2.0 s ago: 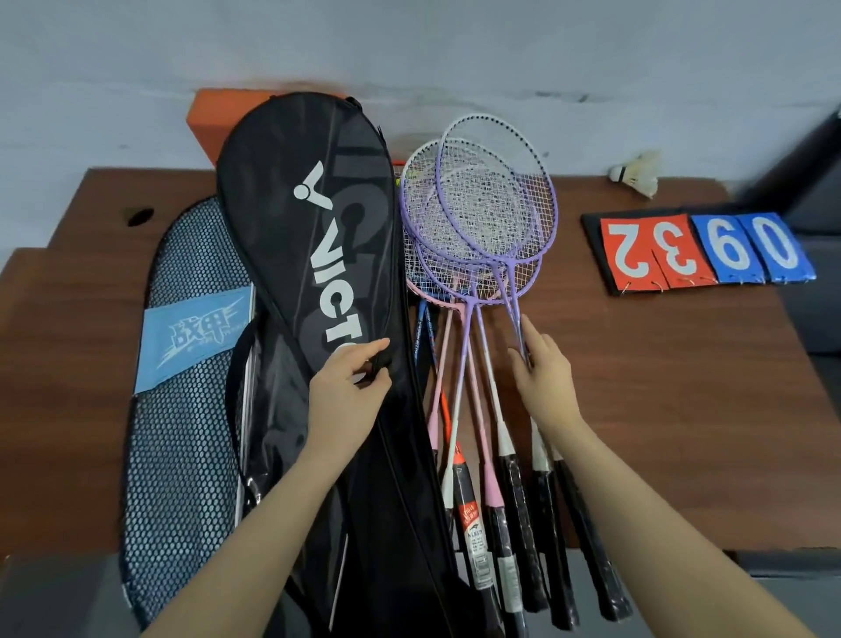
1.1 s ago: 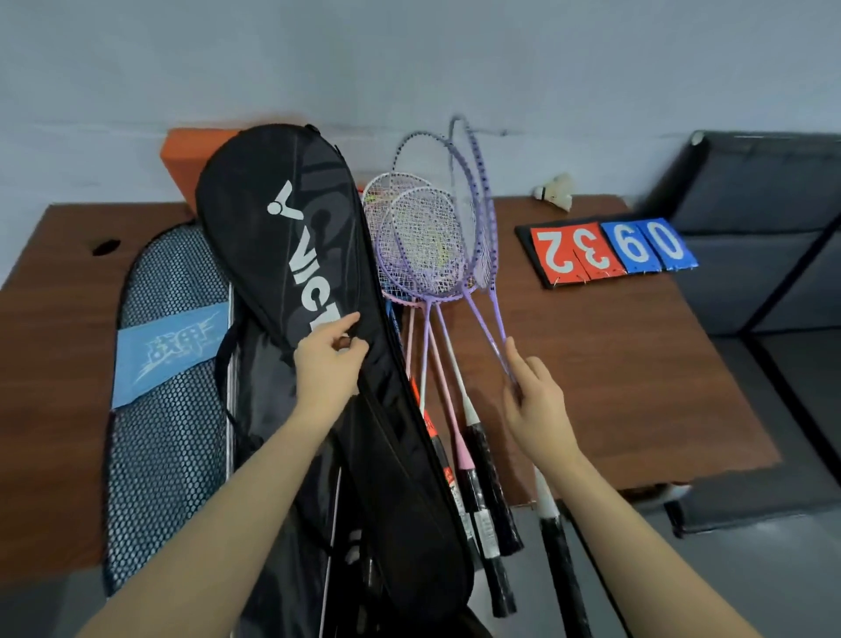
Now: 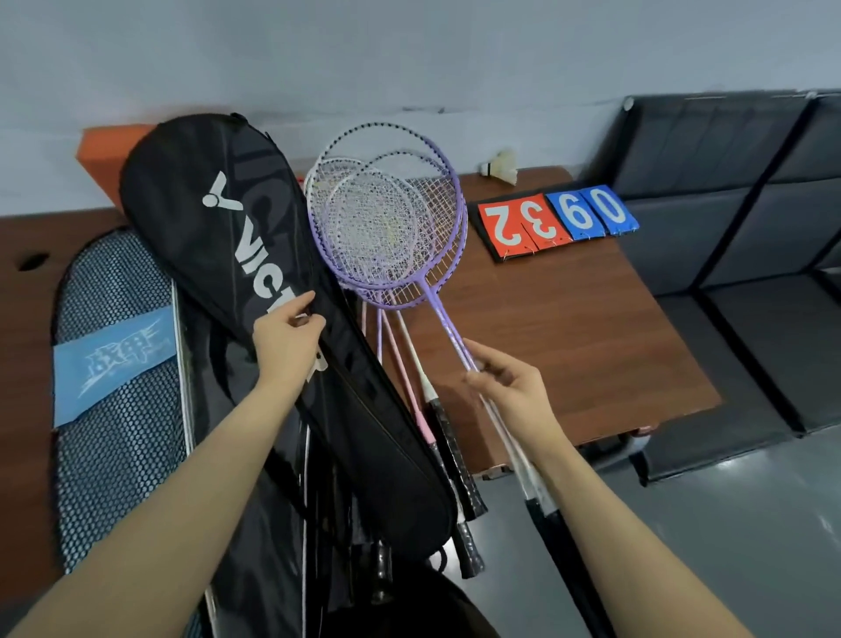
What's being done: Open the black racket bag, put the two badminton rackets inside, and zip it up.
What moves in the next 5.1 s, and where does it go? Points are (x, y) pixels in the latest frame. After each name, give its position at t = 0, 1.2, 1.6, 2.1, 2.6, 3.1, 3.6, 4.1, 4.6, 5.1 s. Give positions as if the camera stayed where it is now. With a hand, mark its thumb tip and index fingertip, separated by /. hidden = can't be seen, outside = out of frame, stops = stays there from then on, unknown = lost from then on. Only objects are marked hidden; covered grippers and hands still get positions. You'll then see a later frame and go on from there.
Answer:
black Victor racket bag: (289, 316) (281, 314) (257, 310) (278, 318) (289, 337) (308, 358) (281, 369) (281, 352) (314, 352) (340, 338)
pair of purple and white rackets: (463, 353) (365, 356) (309, 315) (341, 341) (352, 350) (342, 354) (314, 380) (335, 374) hidden hidden
left hand: (315, 319)/(312, 289) (308, 330)/(305, 300) (274, 334)/(277, 303) (340, 327)/(321, 299) (403, 436)/(349, 393) (378, 456)/(347, 401) (344, 474)/(310, 411) (354, 460)/(325, 394) (397, 436)/(368, 378) (408, 405)/(387, 368)
right hand: (466, 375)/(464, 341) (372, 378)/(365, 344) (317, 328)/(301, 304) (388, 374)/(377, 361) (422, 466)/(412, 401) (419, 455)/(402, 423) (371, 448)/(350, 442) (427, 492)/(418, 476) (448, 447)/(448, 456) (465, 418)/(462, 382)

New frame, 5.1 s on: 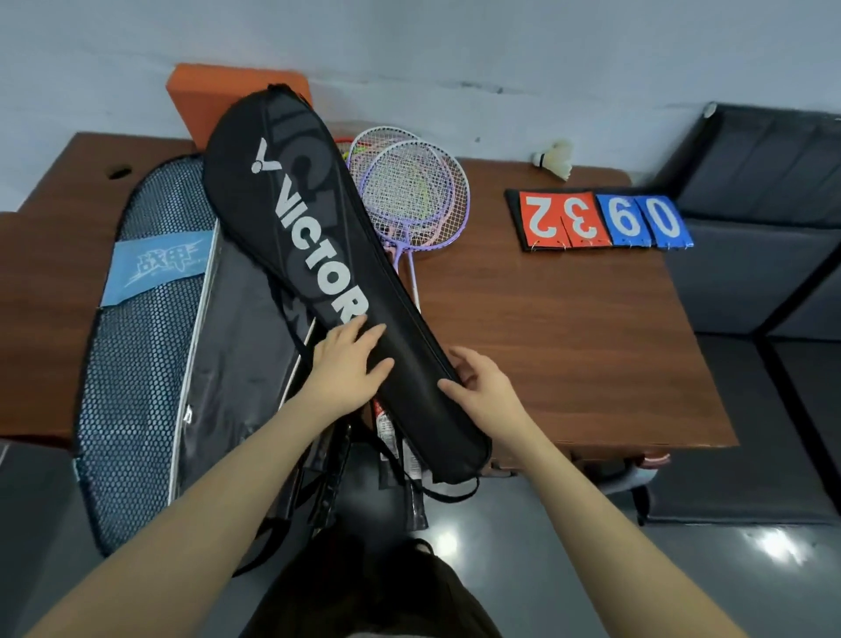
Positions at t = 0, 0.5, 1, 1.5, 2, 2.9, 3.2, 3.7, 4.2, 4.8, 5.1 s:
black Victor racket bag: (339, 276) (337, 267) (328, 258) (312, 319) (330, 327) (292, 302) (280, 292) (255, 290) (253, 293) (291, 318) (303, 327)
left hand: (389, 354)/(379, 318) (290, 252)/(263, 226) (277, 233)/(236, 209) (262, 288)/(234, 257) (279, 244)/(269, 219) (241, 172)/(243, 172) (229, 152)/(229, 155) (203, 151)/(209, 153) (192, 150)/(202, 155) (227, 170)/(225, 170) (249, 184)/(253, 180)
right hand: (440, 380)/(448, 347) (366, 249)/(374, 218) (349, 218)/(351, 185) (334, 274)/(328, 242) (318, 249)/(332, 228) (277, 207)/(273, 193) (242, 153)/(245, 149) (226, 153)/(213, 150) (232, 157)/(232, 159) (308, 205)/(301, 208) (335, 231)/(326, 236)

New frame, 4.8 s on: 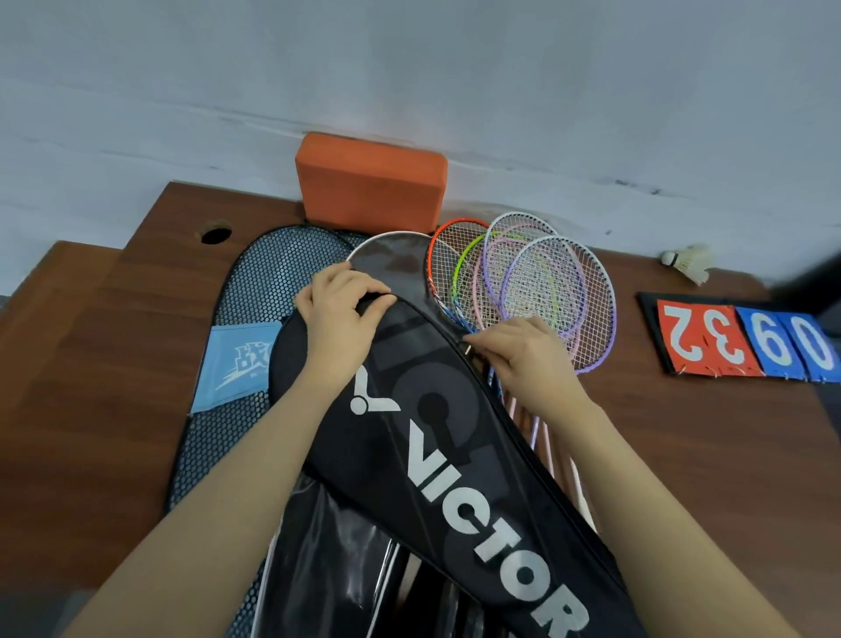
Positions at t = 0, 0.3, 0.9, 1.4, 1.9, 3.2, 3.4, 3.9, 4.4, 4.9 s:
black Victor racket bag: (467, 497) (479, 508) (497, 516) (486, 492) (488, 505) (497, 487) (521, 518) (540, 516) (552, 521) (528, 500)
left hand: (390, 293)/(387, 292) (411, 309)/(411, 300) (488, 368)/(479, 366) (530, 435)/(529, 424) (530, 430)/(521, 434) (620, 522)/(616, 500) (692, 567)/(676, 563) (695, 535)/(669, 527) (716, 547)/(698, 537) (671, 511)/(661, 509)
right hand: (483, 345)/(468, 342) (518, 384)/(498, 380) (540, 417)/(524, 410) (575, 463)/(557, 454) (597, 500)/(577, 488) (721, 564)/(711, 561) (732, 585)/(721, 582) (812, 623)/(797, 604) (813, 588)/(803, 586) (807, 596)/(796, 595)

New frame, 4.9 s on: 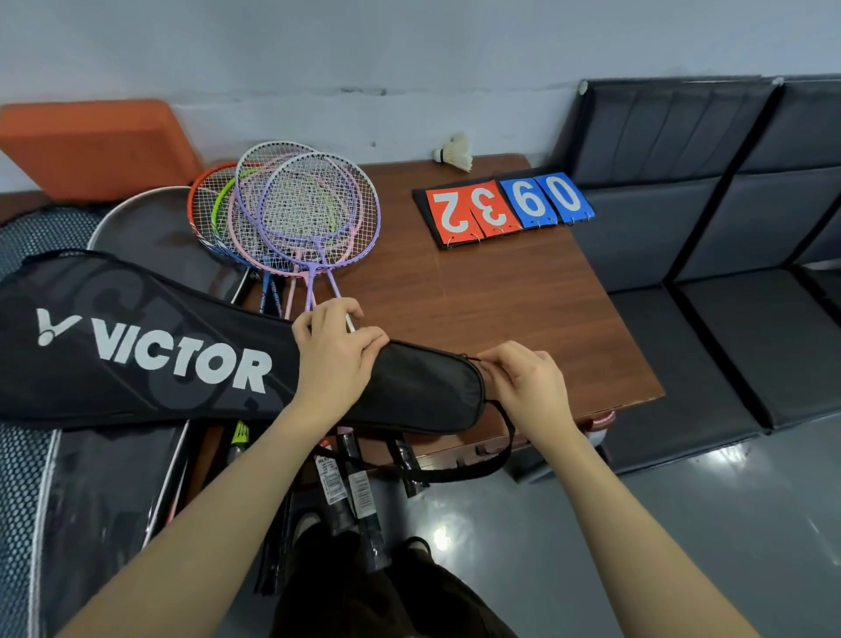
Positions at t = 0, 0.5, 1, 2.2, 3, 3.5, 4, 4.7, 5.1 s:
black Victor racket bag: (223, 358) (221, 370) (192, 370) (163, 369) (170, 413) (162, 433) outside outside outside
left hand: (376, 335)/(377, 339) (414, 375)/(420, 378) (391, 379)/(393, 387) (151, 404)/(94, 394) (162, 438)/(104, 419) (166, 468)/(104, 434) outside outside outside
right hand: (487, 362)/(480, 364) (464, 376)/(454, 375) (420, 376)/(412, 373) (235, 350)/(229, 312) (204, 407)/(190, 358) (193, 424)/(185, 373) outside outside outside

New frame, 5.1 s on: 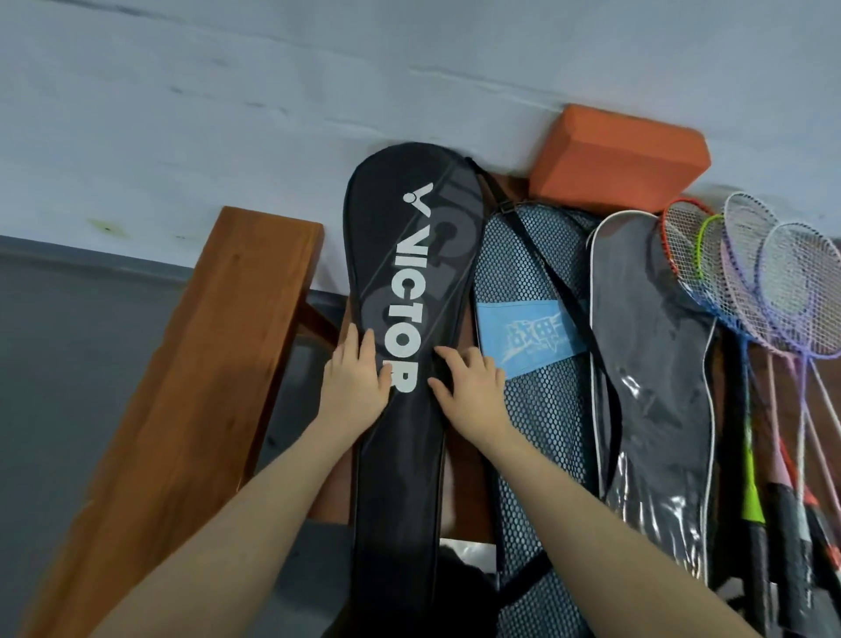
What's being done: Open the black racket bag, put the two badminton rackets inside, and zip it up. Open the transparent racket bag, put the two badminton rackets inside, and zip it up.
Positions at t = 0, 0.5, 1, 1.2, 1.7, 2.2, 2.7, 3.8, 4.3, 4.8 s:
transparent racket bag with white piping: (653, 401) (653, 401) (653, 401) (653, 401) (653, 401) (658, 446) (672, 453) (633, 446) (639, 436) (659, 435)
left hand: (386, 369)/(365, 334) (468, 408)/(447, 359) (426, 400)/(426, 378) (421, 403)/(420, 375) (558, 442)/(537, 414) (649, 475)/(613, 420) (650, 435)/(635, 390) (647, 456)/(601, 418) (683, 392)/(656, 360) (663, 411)/(666, 355)
right hand: (432, 374)/(442, 342) (581, 399)/(602, 369) (466, 378)/(469, 353) (450, 407)/(453, 386) (636, 432)/(634, 414) (707, 473)/(717, 438) (723, 459)/(746, 409) (703, 444)/(697, 407) (681, 468)/(679, 427) (716, 453)/(729, 420)

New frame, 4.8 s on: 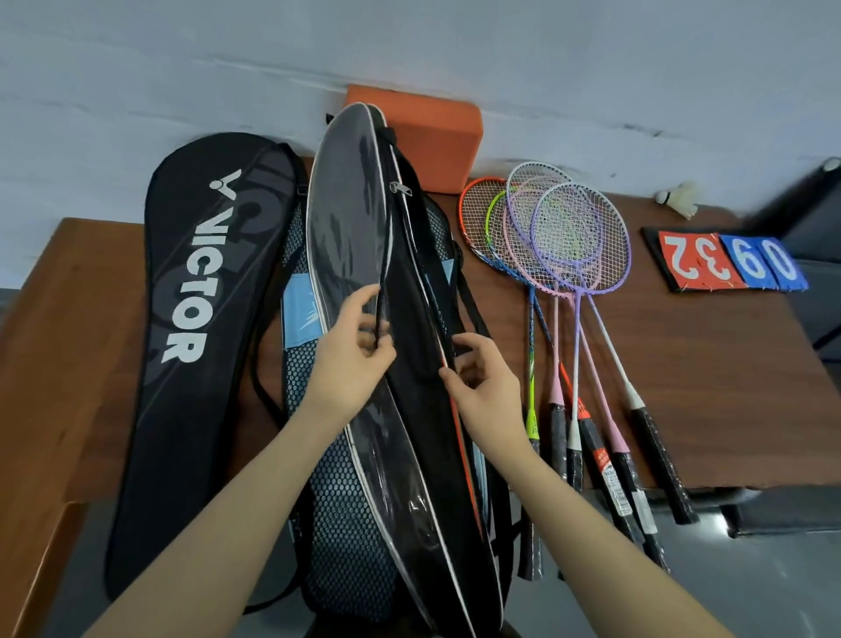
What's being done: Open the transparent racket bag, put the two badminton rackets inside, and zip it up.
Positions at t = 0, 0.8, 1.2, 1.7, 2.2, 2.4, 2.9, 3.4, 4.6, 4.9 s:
transparent racket bag with white piping: (401, 362) (484, 349) (487, 362) (482, 360) (471, 355) (468, 349) (472, 351) (484, 362) (512, 356) (508, 351)
second pair of purple and white rackets: (591, 329) (591, 329) (591, 329) (611, 315) (595, 322) (594, 318) (598, 311) (651, 319) (648, 417) (637, 416)
left hand: (392, 337)/(382, 284) (477, 309)/(478, 267) (509, 320)/(506, 286) (504, 318)/(505, 287) (508, 318)/(506, 291) (507, 318)/(506, 291) (501, 316)/(500, 288) (512, 317)/(505, 288) (537, 295)/(518, 267) (529, 297)/(511, 268)
right hand: (444, 369)/(449, 337) (545, 341)/(545, 317) (577, 351)/(584, 341) (624, 324)/(621, 302) (610, 329)/(600, 318) (602, 319)/(604, 306) (602, 308)/(598, 282) (647, 315)/(662, 278) (661, 421)/(644, 387) (637, 418)/(630, 384)

